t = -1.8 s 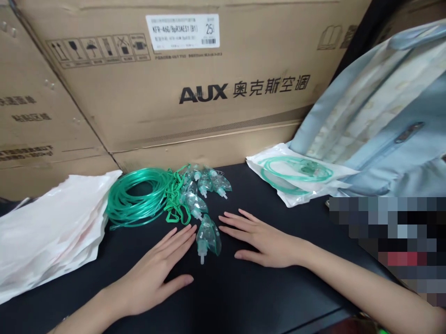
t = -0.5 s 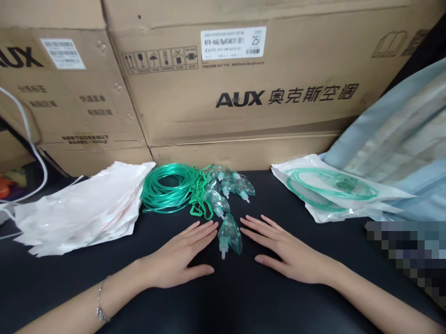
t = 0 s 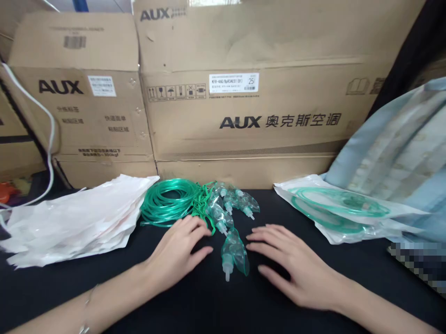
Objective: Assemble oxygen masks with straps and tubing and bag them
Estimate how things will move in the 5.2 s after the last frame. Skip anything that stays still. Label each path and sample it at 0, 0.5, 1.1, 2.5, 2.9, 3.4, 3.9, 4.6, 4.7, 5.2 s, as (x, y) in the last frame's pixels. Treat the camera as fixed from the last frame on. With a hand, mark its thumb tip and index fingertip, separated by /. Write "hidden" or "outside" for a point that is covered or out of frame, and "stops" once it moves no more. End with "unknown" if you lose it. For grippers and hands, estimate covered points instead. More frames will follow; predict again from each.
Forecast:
clear green oxygen mask: (234, 252) (234, 252) (234, 252) (225, 222) (225, 222) (228, 226) stops
green elastic strap: hidden (208, 165) (241, 189) (264, 261) (262, 260) (258, 256) (259, 255) (265, 257) (265, 258) (267, 261)
left hand: (210, 246)/(213, 238) (213, 142)/(211, 146) (244, 198)/(242, 202) (236, 232)/(225, 214) (238, 233)/(227, 217) (240, 231)/(231, 223) (238, 228)/(229, 221) (236, 225)/(230, 224) (234, 222)/(229, 223) (238, 236)/(232, 218)
right hand: (261, 264)/(245, 247) (203, 182)/(204, 181) (243, 172)/(234, 171) (246, 219)/(245, 221) (244, 223)/(243, 227) (244, 227)/(240, 230) (244, 226)/(240, 229) (242, 222)/(236, 219) (241, 222)/(235, 224) (243, 229)/(244, 234)

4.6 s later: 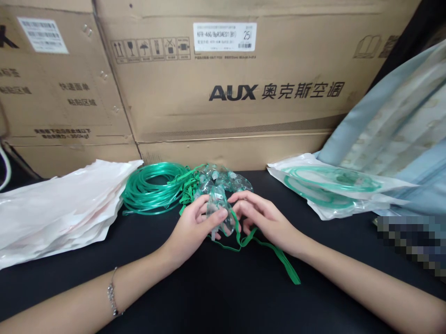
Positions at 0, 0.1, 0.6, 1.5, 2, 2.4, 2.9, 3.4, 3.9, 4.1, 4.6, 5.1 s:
clear green oxygen mask: (220, 210) (219, 209) (221, 211) (206, 206) (229, 212) (240, 201) (242, 206) (238, 216) (238, 215) (237, 216) (242, 214) (237, 222)
green elastic strap: (261, 242) (261, 243) (263, 246) (245, 246) (259, 264) (258, 263) (255, 259) (261, 287) (257, 282) (247, 289) (250, 289) (236, 309)
left hand: (229, 210)/(223, 209) (227, 206)/(221, 207) (232, 222)/(225, 202) (219, 207)/(215, 198) (241, 226)/(238, 189) (179, 253)/(185, 236) (200, 223)/(202, 231) (221, 216)/(228, 218) (215, 215)/(224, 215) (215, 214)/(224, 215) (218, 210)/(224, 196) (228, 226)/(215, 231)
right hand: (236, 206)/(229, 203) (235, 207)/(228, 208) (237, 213)/(238, 219) (250, 202)/(249, 208) (243, 202)/(221, 191) (244, 190)/(228, 183) (240, 195)/(233, 201) (233, 208)/(222, 209) (233, 207)/(227, 213) (232, 208)/(228, 213) (235, 200)/(232, 209) (229, 218)/(226, 217)

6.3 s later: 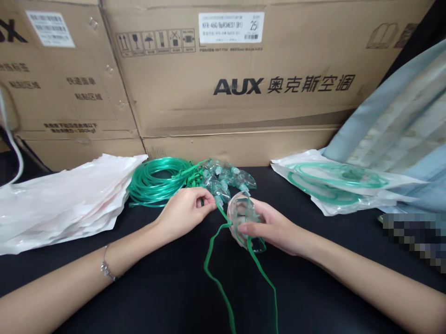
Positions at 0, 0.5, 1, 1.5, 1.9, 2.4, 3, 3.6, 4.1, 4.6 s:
clear green oxygen mask: (244, 221) (252, 196) (238, 210) (220, 191) (229, 217) stops
green elastic strap: (226, 299) (255, 274) (245, 288) (255, 255) (256, 265) (231, 279) stops
left hand: (215, 205)/(214, 210) (225, 219)/(220, 223) (231, 209)/(228, 206) (216, 187)/(209, 181) (219, 209)/(219, 204) (208, 208)/(213, 205) (201, 253)/(212, 220) (203, 256)/(213, 220) unknown
right hand: (236, 227)/(231, 215) (243, 191)/(239, 187) (237, 200)/(227, 193) (239, 211)/(217, 208) (246, 235)/(249, 245) (248, 232)/(251, 228) (256, 245)/(238, 212) (255, 245)/(238, 213) unknown

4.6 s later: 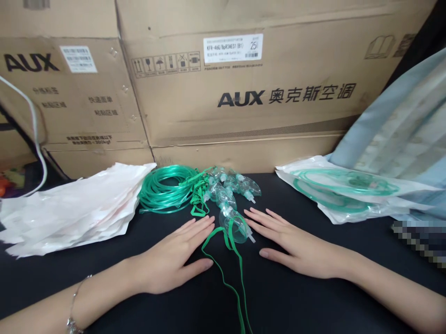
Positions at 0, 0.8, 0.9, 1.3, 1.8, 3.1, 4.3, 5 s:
clear green oxygen mask: (235, 225) (235, 225) (235, 225) (235, 225) (235, 225) (228, 232) (213, 219) (219, 226)
green elastic strap: (236, 285) (236, 285) (236, 285) (236, 285) (236, 285) (224, 300) (231, 291) (236, 295)
coiled green oxygen tubing: hidden hidden (170, 180) (170, 166) (186, 87) (318, 283) (281, 294) (285, 298)
right hand: (261, 253)/(243, 220) (268, 231)/(251, 219) (270, 231)/(252, 218) (268, 228)/(252, 216) (275, 212)/(259, 190) (331, 213)/(321, 212) (243, 227)/(244, 240) (242, 231)/(246, 245)

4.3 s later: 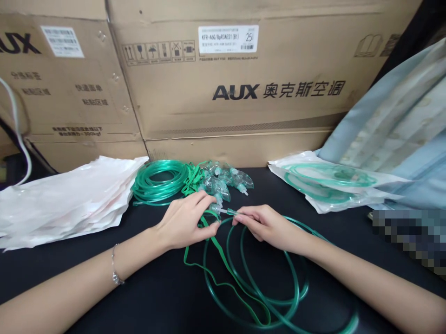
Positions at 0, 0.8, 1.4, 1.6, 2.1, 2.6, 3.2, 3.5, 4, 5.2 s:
clear green oxygen mask: (207, 210) (213, 216) (221, 217) (221, 217) (221, 218) (223, 211) (223, 209) (224, 212) (226, 215) (221, 215)
green elastic strap: (223, 274) (227, 277) (235, 280) (236, 282) (238, 281) (240, 276) (246, 265) (212, 226) (221, 221) (221, 223)
coiled green oxygen tubing: (268, 274) (272, 277) (270, 277) (269, 277) (271, 277) (275, 283) (276, 285) (275, 285) (276, 288) (276, 284)
left hand: (218, 219)/(216, 203) (221, 222)/(218, 209) (224, 220)/(220, 210) (224, 217)/(220, 210) (227, 219)/(224, 211) (226, 223)/(231, 199) (240, 251)/(244, 256) (214, 212)/(215, 218) (219, 215)/(213, 217) (214, 212)/(215, 218)
right hand: (235, 216)/(236, 228) (234, 219)/(238, 233) (233, 219)/(237, 234) (233, 220)/(241, 234) (235, 220)/(235, 231) (242, 223)/(249, 224) (243, 218)/(252, 225) (242, 220)/(250, 226) (242, 227)/(253, 231) (232, 220)/(222, 221)

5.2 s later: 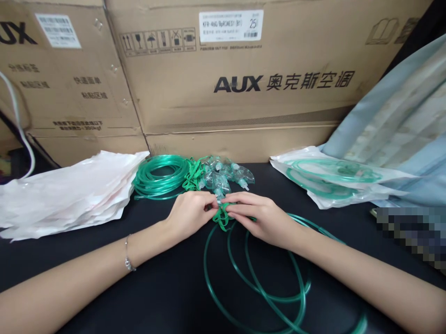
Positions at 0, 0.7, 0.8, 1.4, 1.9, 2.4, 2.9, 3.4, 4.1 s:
green elastic strap: (222, 217) (224, 219) (223, 220) (224, 213) (223, 215) (224, 222) (223, 215) (213, 215) (217, 213)
coiled green oxygen tubing: (275, 276) (275, 278) (275, 278) (274, 280) (283, 274) (265, 257) (238, 252) (242, 227) (235, 243)
left hand: (215, 206)/(216, 212) (221, 209)/(223, 209) (219, 208)/(222, 209) (217, 202)/(220, 192) (212, 203)/(218, 200) (214, 212)/(228, 204) (214, 205)/(224, 200) (211, 208)/(217, 198) (207, 205)/(217, 188)
right hand: (232, 214)/(222, 215) (233, 219)/(218, 208) (232, 222)/(218, 208) (232, 210)/(225, 197) (271, 216)/(265, 216) (297, 220)/(286, 224) (272, 279)/(276, 277) (238, 262)/(239, 258) (255, 236)/(237, 216)

